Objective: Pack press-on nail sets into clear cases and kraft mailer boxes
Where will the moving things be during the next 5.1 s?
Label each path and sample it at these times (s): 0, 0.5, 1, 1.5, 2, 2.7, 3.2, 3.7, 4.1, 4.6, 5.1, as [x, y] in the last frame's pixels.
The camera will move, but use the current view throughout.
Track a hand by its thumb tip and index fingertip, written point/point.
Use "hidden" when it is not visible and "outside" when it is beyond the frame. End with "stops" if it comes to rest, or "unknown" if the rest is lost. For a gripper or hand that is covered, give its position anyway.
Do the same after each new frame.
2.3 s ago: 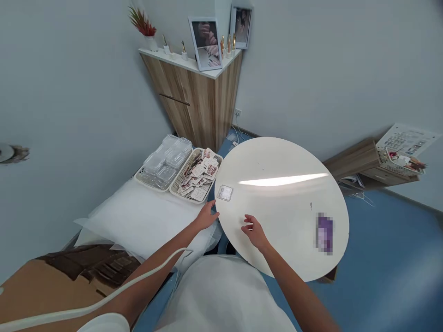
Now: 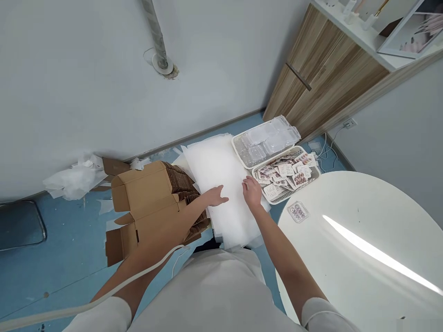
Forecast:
thin white foam wrapping sheet: [223, 184] [224, 184] [222, 184] [224, 180] [223, 182] [299, 216] [315, 263] [305, 255] stops
left hand: [228, 200]/[223, 186] [234, 185]/[232, 188] [230, 196]/[232, 190] [229, 205]/[227, 194] [229, 197]/[221, 184] [278, 246]/[271, 217] [305, 276]/[304, 254] [307, 285]/[316, 268] [309, 290]/[316, 272] [309, 264]/[312, 243] [292, 209]/[291, 203]
right hand: [245, 184]/[243, 182] [233, 194]/[231, 190] [244, 192]/[241, 184] [233, 192]/[240, 178] [240, 188]/[240, 179] [323, 275]/[336, 261] [343, 316]/[359, 309] [323, 312]/[336, 301] [333, 307]/[338, 289] [332, 283]/[341, 273] [301, 229]/[305, 218]

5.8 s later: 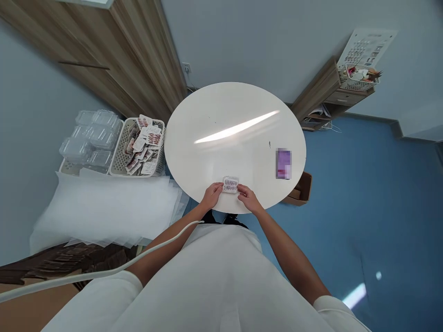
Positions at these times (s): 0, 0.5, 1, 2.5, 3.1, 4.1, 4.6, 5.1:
small clear case of press-on nails: [230, 185] [233, 192] [233, 195] [232, 196] [231, 187] hidden hidden hidden
thin white foam wrapping sheet: [232, 172] [232, 172] [232, 172] [235, 180] [230, 177] [230, 183] stops
left hand: [221, 187]/[225, 184] [226, 195]/[229, 191] [227, 203]/[229, 197] [225, 199]/[228, 194] [218, 185]/[220, 185] [225, 203]/[227, 193] [225, 202]/[226, 199] [219, 187]/[218, 187]
right hand: [239, 197]/[235, 185] [243, 204]/[237, 192] [241, 206]/[237, 195] [242, 199]/[237, 194] [241, 182]/[238, 183] [237, 201]/[231, 193] [237, 203]/[233, 197] [239, 192]/[238, 187]

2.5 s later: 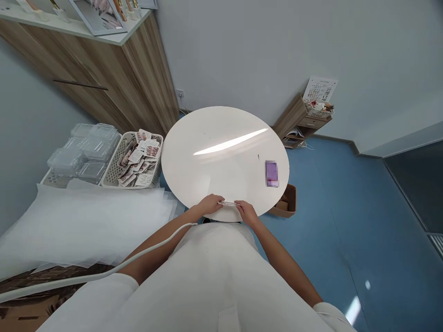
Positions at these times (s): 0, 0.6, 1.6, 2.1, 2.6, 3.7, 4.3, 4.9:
small clear case of press-on nails: [228, 204] [227, 194] hidden hidden hidden hidden hidden hidden
left hand: [223, 206]/[225, 202] [214, 195]/[215, 194] [222, 211]/[224, 201] [223, 209]/[223, 207] [216, 196]/[215, 196] [212, 195]/[208, 196] [222, 206]/[228, 195] [219, 187]/[219, 189]
right hand: [238, 206]/[234, 202] [236, 191]/[233, 192] [233, 209]/[227, 201] [233, 210]/[230, 205] [235, 200]/[234, 195] [243, 198]/[242, 193] [230, 209]/[230, 198] [234, 188]/[234, 189]

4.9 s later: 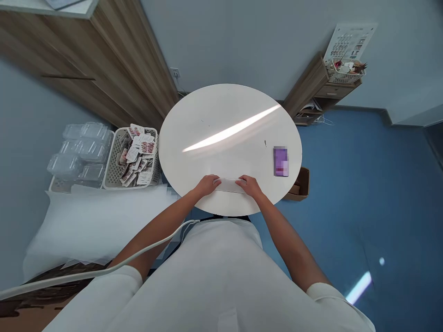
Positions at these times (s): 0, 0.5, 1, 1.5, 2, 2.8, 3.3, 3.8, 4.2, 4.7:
thin white foam wrapping sheet: [228, 183] [230, 179] [230, 177] [229, 177] [222, 176] [221, 178] [226, 181] [230, 178] stops
left hand: [221, 181]/[221, 183] [215, 176]/[211, 169] [232, 202]/[238, 186] [236, 203]/[239, 188] [235, 202]/[238, 187] [218, 185]/[203, 177] [221, 187]/[219, 187] [231, 190]/[232, 188] [230, 204]/[234, 189] [229, 189]/[230, 182]
right hand: [237, 182]/[237, 182] [249, 178]/[250, 174] [242, 180]/[251, 174] [245, 176]/[246, 173] [235, 175]/[235, 173] [233, 190]/[230, 179] [232, 192]/[230, 180] [232, 192]/[232, 180] [233, 184]/[236, 178] [234, 186]/[231, 181]

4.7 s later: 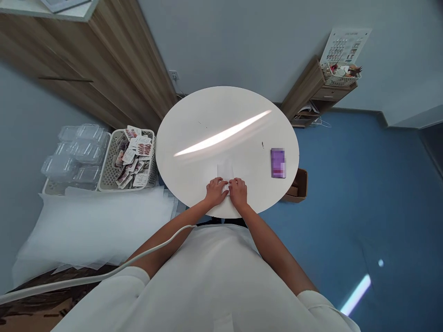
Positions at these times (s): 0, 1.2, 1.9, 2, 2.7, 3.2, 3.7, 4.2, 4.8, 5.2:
thin white foam wrapping sheet: [226, 179] [222, 191] [226, 188] [227, 187] [210, 180] [174, 165] stops
left hand: [226, 192]/[228, 184] [220, 195]/[219, 192] [222, 195]/[220, 185] [221, 193]/[220, 185] [204, 189]/[203, 184] [168, 180]/[168, 172] [165, 179]/[165, 171] [171, 185]/[165, 176] [181, 212]/[180, 206] [108, 289]/[106, 274]
right hand: [232, 189]/[229, 183] [228, 189]/[224, 185] [232, 199]/[229, 190] [233, 198]/[230, 190] [215, 195]/[216, 183] [177, 178]/[182, 167] [177, 179]/[179, 168] [182, 180]/[185, 169] [193, 206]/[191, 204] [151, 240]/[150, 236]

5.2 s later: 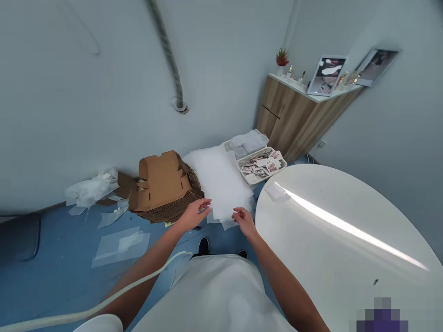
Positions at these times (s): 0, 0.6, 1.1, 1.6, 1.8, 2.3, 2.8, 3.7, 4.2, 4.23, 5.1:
flat kraft mailer box blank: [161, 183] [162, 182] [160, 183] [159, 179] [157, 181] [160, 180] [153, 179] [217, 194] [282, 237] [285, 240] [303, 255]
left hand: [210, 209]/[212, 201] [146, 202]/[147, 194] [144, 205]/[148, 197] [156, 200]/[158, 204] [158, 200]/[158, 205] [156, 203]/[159, 202] [146, 199]/[150, 202] [195, 219]/[194, 195] [251, 233]/[252, 227] [254, 236]/[255, 230] [278, 229]/[280, 228]
right hand: [235, 214]/[233, 211] [185, 189]/[186, 181] [186, 183]/[188, 183] [183, 175]/[185, 177] [165, 188]/[172, 184] [161, 214]/[171, 202] [164, 207]/[174, 196] [240, 206]/[242, 201] [323, 279]/[319, 266] [326, 284]/[323, 270] [317, 305]/[310, 302]

